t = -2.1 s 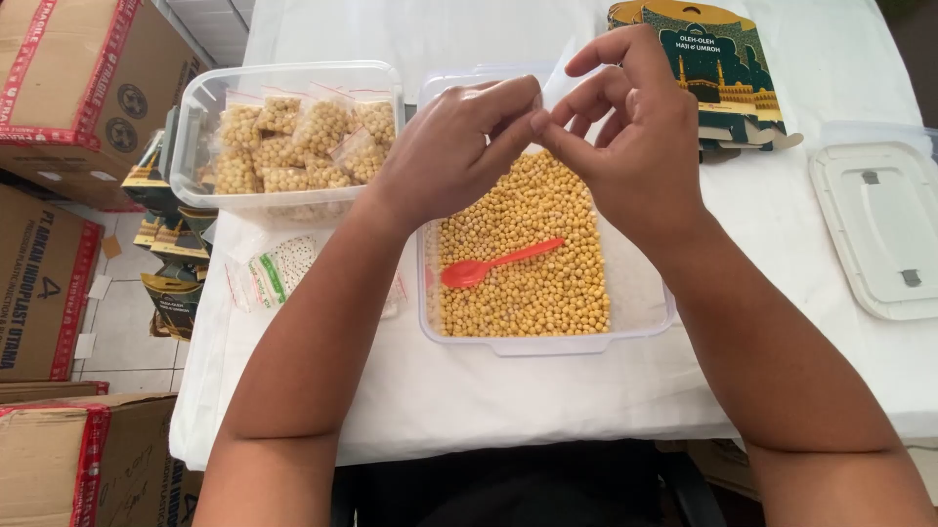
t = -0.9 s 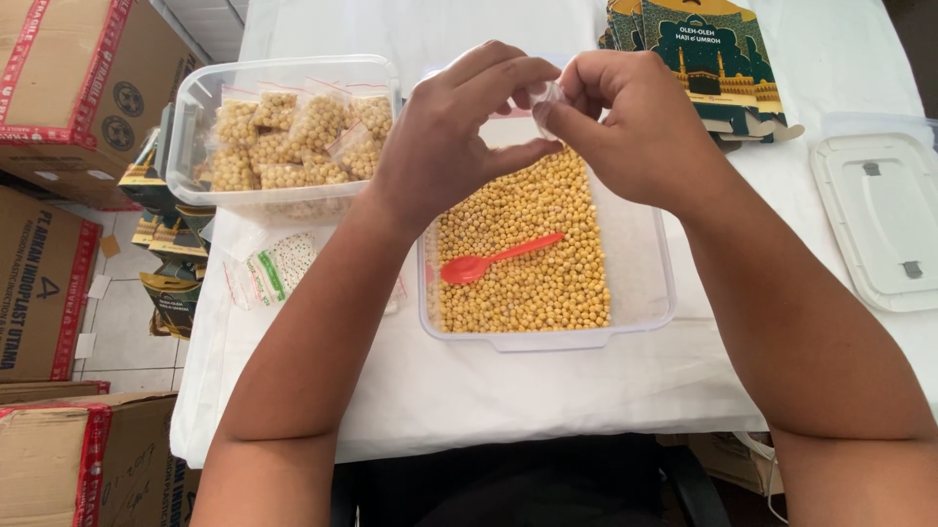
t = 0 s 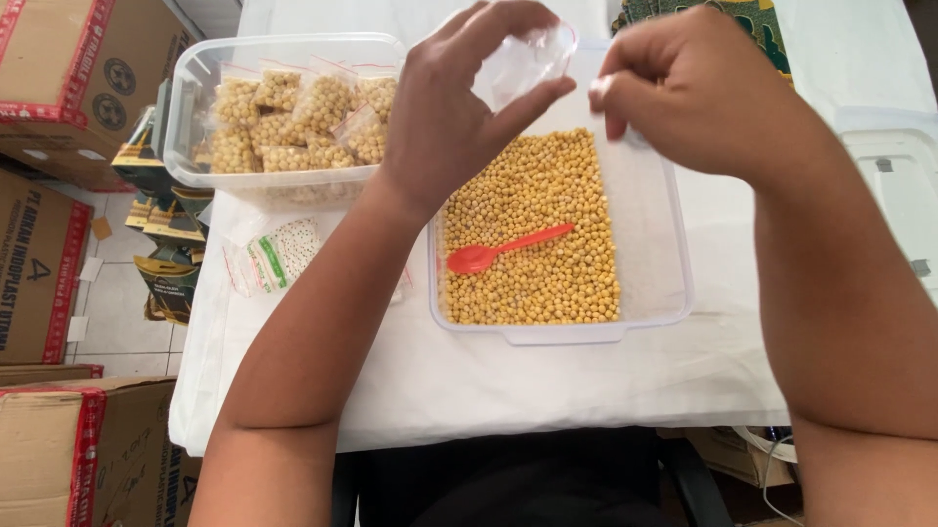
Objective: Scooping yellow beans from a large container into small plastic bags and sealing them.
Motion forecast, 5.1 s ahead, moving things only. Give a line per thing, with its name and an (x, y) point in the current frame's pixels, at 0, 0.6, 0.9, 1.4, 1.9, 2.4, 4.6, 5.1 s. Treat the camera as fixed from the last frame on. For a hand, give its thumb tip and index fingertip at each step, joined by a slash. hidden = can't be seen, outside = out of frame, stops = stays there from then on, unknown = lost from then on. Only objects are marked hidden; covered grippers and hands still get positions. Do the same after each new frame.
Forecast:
red plastic spoon: (504, 247) (493, 246) (504, 297) (560, 234) (672, 91) (658, 88) hidden hidden
small clear zip bag: (531, 63) (549, 79) (545, 96) (540, 111) (544, 124) (544, 130) (541, 108) (542, 101)
left hand: (578, 80)/(547, 31) (571, 107)/(554, 55) (572, 130)/(551, 75) (572, 141)/(552, 95) (580, 145)/(561, 104) (577, 151)/(563, 108) (581, 133)/(550, 86) (584, 127)/(545, 78)
right hand: (594, 91)/(607, 131) (522, 232)/(530, 243) (520, 297)/(536, 295) (579, 226)/(571, 245) (701, 88)/(686, 85) (673, 92)/(687, 89) unknown

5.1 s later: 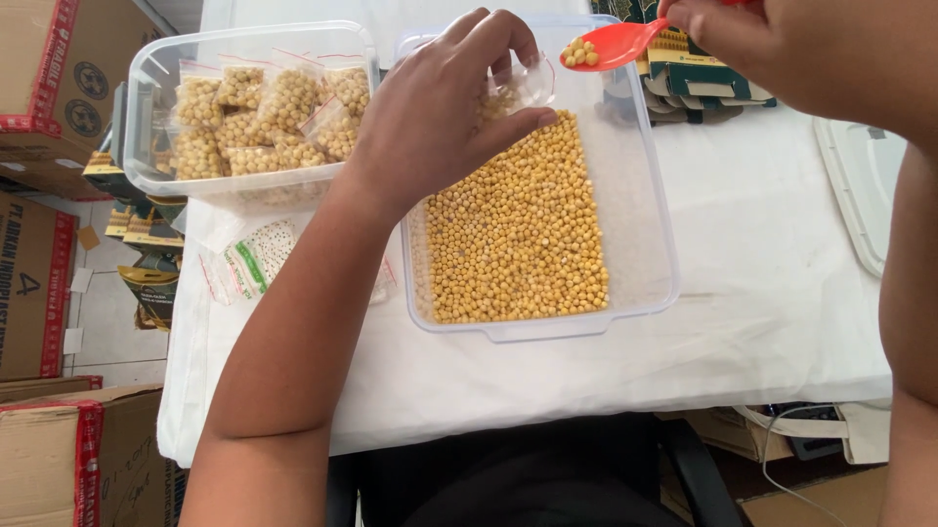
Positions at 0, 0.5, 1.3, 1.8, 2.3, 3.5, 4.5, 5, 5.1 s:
red plastic spoon: hidden (635, 58) (538, 258) (584, 166) (636, 61) (534, 279) hidden hidden hidden
small clear zip bag: (516, 91) (507, 73) (510, 61) (517, 94) (521, 100) (514, 66) (512, 88) stops
left hand: (562, 116)/(518, 66) (552, 92)/(512, 57) (539, 74)/(493, 61) (569, 124)/(524, 68) (569, 127)/(523, 74) (535, 72)/(500, 50) (560, 112)/(509, 69) (567, 116)/(516, 68) (566, 115)/(518, 67)

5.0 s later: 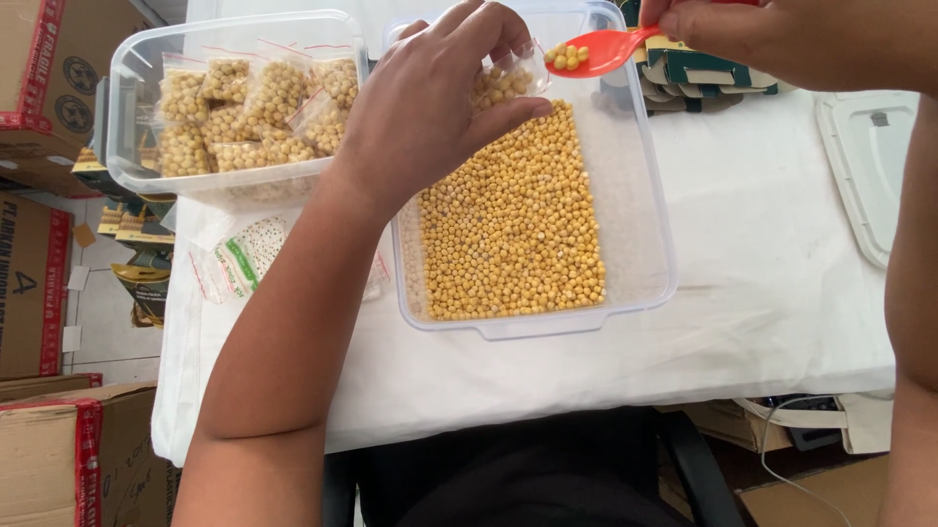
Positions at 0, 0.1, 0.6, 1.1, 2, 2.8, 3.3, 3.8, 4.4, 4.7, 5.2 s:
red plastic spoon: hidden hidden (617, 106) (500, 180) stops
small clear zip bag: (507, 81) (505, 81) (505, 55) (483, 63) (506, 57) (511, 69) (454, 20) (217, 114) stops
small clear zip bag: hidden hidden hidden hidden hidden hidden hidden (324, 282) (324, 282) (327, 290) (294, 220)
left hand: (558, 109)/(505, 59) (557, 108)/(508, 58) (538, 75)/(488, 44) (549, 95)/(461, 38) (486, 11)/(470, 23) (501, 27)/(484, 39) outside (166, 70)/(159, 57) (319, 299)/(325, 298) (329, 307)/(329, 302) (290, 222)/(289, 212)

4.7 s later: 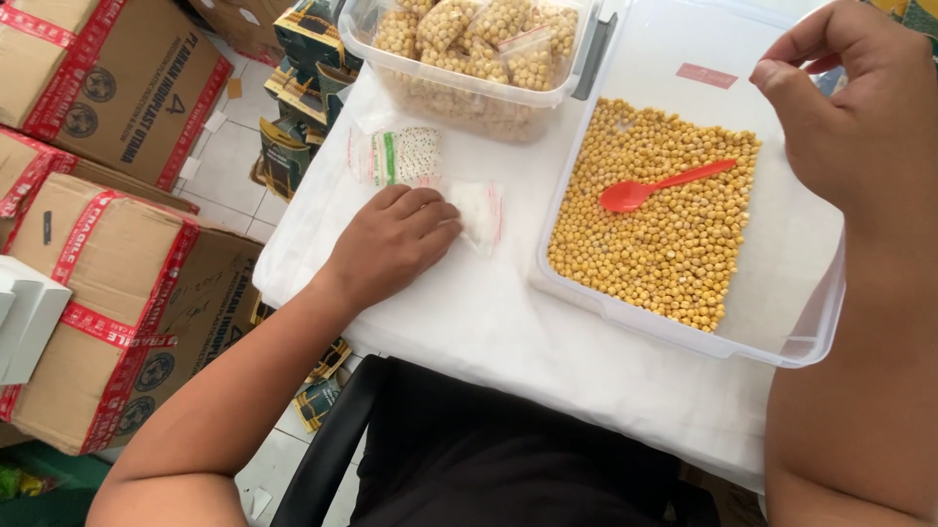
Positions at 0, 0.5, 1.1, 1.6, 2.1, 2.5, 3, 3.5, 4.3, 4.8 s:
small clear zip bag: (471, 212) (520, 128) (817, 36) (825, 60) (826, 47) (806, 54) (819, 46) (808, 30) (817, 63) (788, 83)
left hand: (451, 231)/(453, 227) (491, 134)/(491, 125) outside (811, 78)/(747, 91) (824, 44)/(759, 85) (795, 40)/(756, 55) (809, 40)/(769, 54) (782, 63)/(754, 66) (796, 58)/(763, 72) (761, 81)/(733, 78)
right hand: (767, 63)/(776, 72) (775, 58)/(778, 66) (852, 46)/(821, 47) (771, 89)/(767, 101) (749, 85)/(765, 92) (769, 67)/(760, 73) (787, 64)/(792, 83) (773, 73)/(773, 92) (797, 65)/(785, 95) (789, 79)/(798, 116)

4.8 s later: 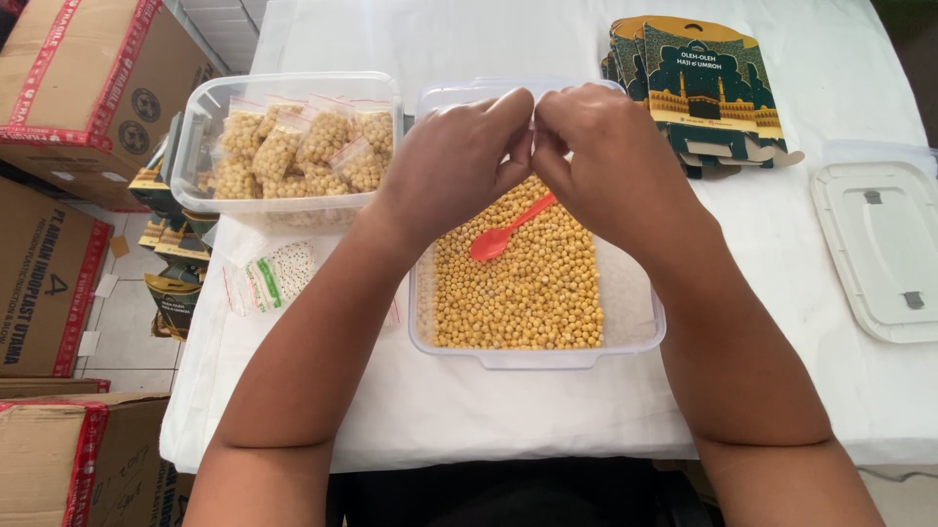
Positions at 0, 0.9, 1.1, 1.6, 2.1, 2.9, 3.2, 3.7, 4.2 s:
red plastic spoon: (514, 224) (514, 224) (514, 224) (514, 224) (514, 224) (498, 188) (490, 197) (483, 291) (507, 302)
small clear zip bag: (532, 139) (549, 113) (530, 140) (539, 131) (521, 133) (507, 113) (503, 114) (515, 112) (523, 120)
left hand: (528, 135)/(507, 138) (553, 141)/(564, 84) (555, 152)/(554, 110) (566, 165)/(559, 107) (559, 150)/(552, 109) (546, 138)/(510, 91) (538, 137)/(505, 89) (547, 140)/(513, 91) (554, 150)/(526, 91)
right hand: (544, 129)/(563, 153) (536, 103)/(571, 119) (536, 124)/(569, 132) (519, 120)/(567, 126) (547, 125)/(566, 127) (565, 182)/(562, 161) (548, 206)/(537, 185) (526, 284)/(516, 286) (522, 297)/(544, 312)

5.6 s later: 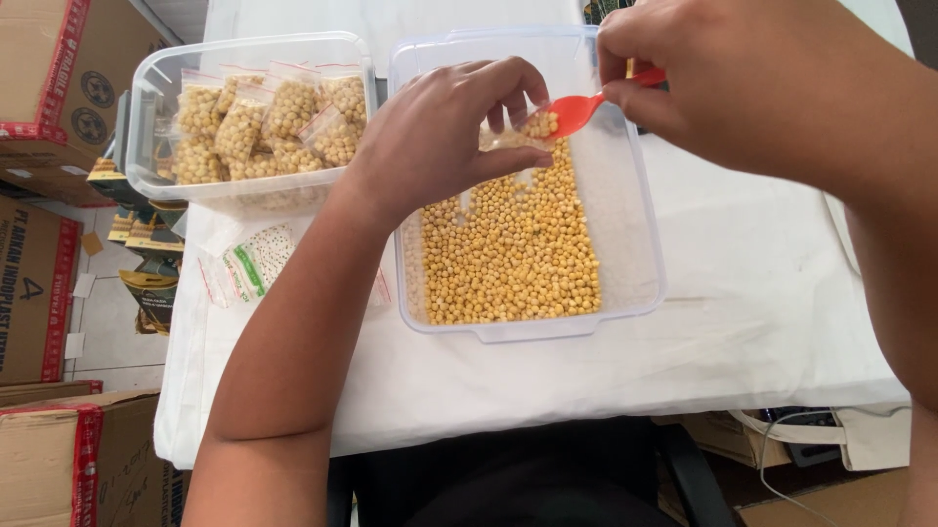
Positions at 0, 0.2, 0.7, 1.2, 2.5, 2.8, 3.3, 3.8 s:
red plastic spoon: (601, 100) (585, 103) (587, 105) (635, 77) (646, 79) (627, 71) (609, 75) (596, 84)
small clear zip bag: (516, 130) (512, 128) (510, 122) (505, 79) (512, 99) (515, 106) (516, 112) (512, 119)
left hand: (556, 160)/(535, 105) (559, 150)/(529, 106) (553, 149)/(540, 101) (540, 104)/(518, 65) (551, 128)/(524, 71) (556, 137)/(532, 80) (562, 143)/(534, 86) (561, 142)/(536, 96)
right hand: (625, 93)/(632, 94) (607, 103)/(632, 96) (614, 96)/(643, 99) (676, 59)/(707, 101) (675, 69)/(677, 73) (655, 63)/(657, 75) (628, 61)/(645, 68) (644, 58)/(674, 84)

